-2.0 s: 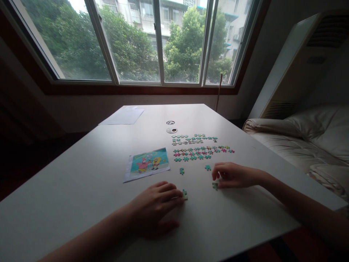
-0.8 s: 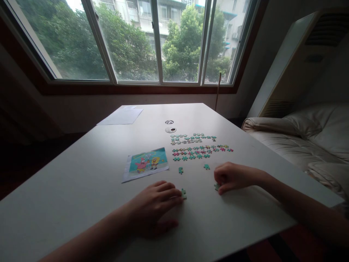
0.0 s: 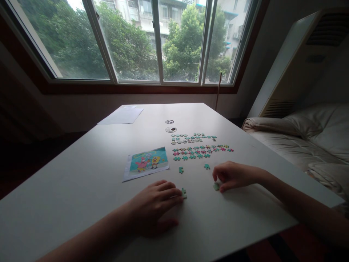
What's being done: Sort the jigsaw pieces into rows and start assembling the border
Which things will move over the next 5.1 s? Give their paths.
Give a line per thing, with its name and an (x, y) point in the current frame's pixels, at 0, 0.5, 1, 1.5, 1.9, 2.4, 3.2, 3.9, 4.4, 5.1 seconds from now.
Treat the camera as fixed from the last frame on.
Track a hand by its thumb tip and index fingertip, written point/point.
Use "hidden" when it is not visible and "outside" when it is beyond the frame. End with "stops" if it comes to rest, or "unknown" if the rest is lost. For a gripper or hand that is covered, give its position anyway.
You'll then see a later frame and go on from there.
green edge jigsaw piece: (186, 135) (186, 135) (186, 135) (186, 135) (186, 135) (186, 135) (186, 135) (186, 135) (184, 134) (191, 161)
left hand: (177, 224)/(187, 203) (177, 225)/(188, 203) (177, 224)/(189, 202) (177, 225)/(188, 204) (174, 195)/(181, 180) (175, 190)/(182, 173) (175, 194)/(183, 174) stops
right hand: (222, 194)/(217, 184) (221, 191)/(216, 181) (223, 191)/(219, 185) (224, 193)/(219, 185) (212, 170)/(209, 164) (208, 169)/(205, 166) (209, 167)/(205, 164) (188, 136)/(186, 134) (184, 137)/(184, 136) (194, 163)/(192, 161)

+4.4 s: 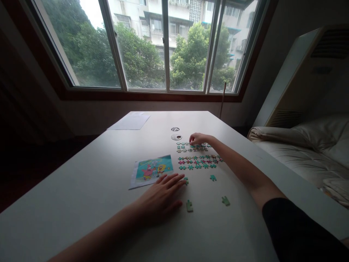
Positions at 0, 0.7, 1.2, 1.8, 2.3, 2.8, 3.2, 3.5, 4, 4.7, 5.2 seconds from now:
turquoise corner jigsaw piece: (186, 181) (186, 181) (186, 181) (189, 181) (190, 182) (191, 185) (191, 185) (191, 185) (193, 186) (187, 180) (187, 180)
green edge jigsaw piece: (191, 143) (200, 172) (205, 182) (206, 183) (205, 185) (199, 187) (195, 186) (194, 186) (197, 186) (191, 180) (191, 179)
left hand: (182, 203)/(189, 183) (182, 204)/(190, 185) (183, 204)/(191, 185) (183, 205)/(190, 184) (185, 209)/(193, 187) (186, 211)/(195, 190) (186, 210)/(195, 190) (187, 210)/(195, 191) (186, 212)/(195, 190) (183, 202)/(189, 185) (183, 202)/(190, 186)
right hand: (191, 145)/(190, 144) (202, 173)/(200, 171) (207, 183)/(210, 181) (208, 187)/(209, 181) (207, 190)/(207, 184) (201, 191)/(201, 185) (197, 191)/(199, 185) (197, 188)/(198, 187) (213, 175)/(211, 174) (217, 185)/(213, 178) (216, 182)/(214, 177)

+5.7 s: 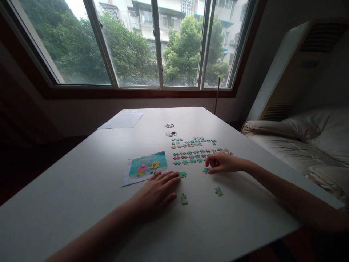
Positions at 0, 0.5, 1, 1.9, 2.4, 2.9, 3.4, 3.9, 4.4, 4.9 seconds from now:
light green edge jigsaw piece: (202, 138) (202, 138) (202, 136) (219, 171) stops
green edge jigsaw piece: (198, 138) (198, 138) (198, 138) (198, 138) (198, 138) (199, 138) (203, 139) (225, 169) stops
right hand: (210, 172)/(208, 168) (205, 139)/(205, 138) (201, 139)/(202, 136) (220, 172)/(217, 170) (212, 149)/(211, 149) (199, 140)/(199, 138) (203, 141)/(204, 139) (228, 173)/(227, 170) (225, 163)/(224, 162) (197, 139)/(198, 138)

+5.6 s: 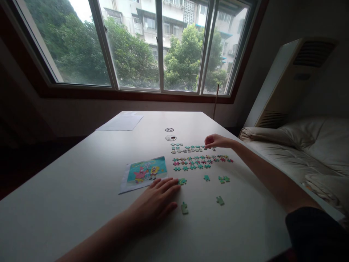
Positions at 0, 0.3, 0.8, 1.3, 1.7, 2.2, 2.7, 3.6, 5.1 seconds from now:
green edge jigsaw piece: (206, 147) (231, 178) stops
green edge jigsaw piece: (181, 144) (181, 144) (181, 144) (181, 144) (181, 144) (181, 144) (199, 149) (235, 178) hidden
right hand: (205, 149)/(206, 147) (233, 178)/(231, 174) (232, 179)/(232, 177) (226, 169)/(227, 170) (193, 148)/(193, 148) (181, 148)/(181, 144) (199, 150)/(198, 148) (234, 177)/(234, 176) (179, 145)/(181, 143)

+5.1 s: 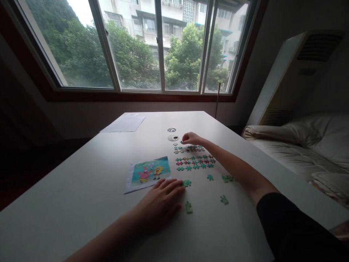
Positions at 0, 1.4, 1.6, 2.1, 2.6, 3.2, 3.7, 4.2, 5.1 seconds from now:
cartoon reference picture sheet: (148, 173) (148, 173) (148, 173) (148, 173) (148, 173) (148, 173) (148, 173) (148, 173) (154, 191)
turquoise edge jigsaw piece: (182, 142) (231, 188) stops
turquoise edge jigsaw piece: (175, 144) (175, 144) (175, 144) (175, 144) (180, 144) (241, 185) (238, 186) stops
right hand: (182, 145)/(184, 143) (220, 167)/(220, 165) (199, 153)/(199, 152) (176, 146)/(176, 144) (180, 147)/(181, 144) (243, 186)/(241, 185) (240, 184)/(243, 181) (241, 177)/(238, 175) (240, 178)/(240, 176)

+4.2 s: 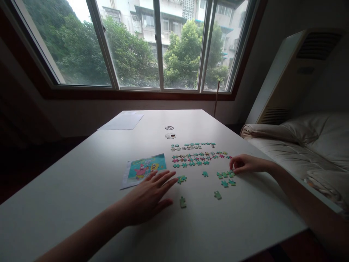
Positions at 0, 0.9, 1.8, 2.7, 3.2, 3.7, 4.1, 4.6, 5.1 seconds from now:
cartoon reference picture sheet: (144, 170) (149, 187) (150, 188) (150, 188) (150, 188) (150, 188) (150, 188) (146, 188) (146, 188)
light green edge jigsaw piece: (220, 175) (220, 175) (220, 175) (220, 175) (220, 175) (220, 175) (218, 175) (203, 186) (205, 188)
left hand: (171, 200)/(179, 180) (160, 202)/(151, 186) (160, 203)/(150, 183) (160, 203)/(152, 183) (160, 202)/(151, 183) (159, 201)/(152, 183) (158, 201)/(154, 182) (175, 200)/(183, 186) (181, 207)/(187, 187)
right hand: (235, 173)/(232, 172) (234, 174)/(234, 173) (234, 174)/(234, 173) (231, 170)/(233, 171) (230, 170)/(232, 171) (220, 180)/(218, 174) (217, 177)/(219, 172) (204, 186)/(206, 184) (206, 178)/(207, 180)

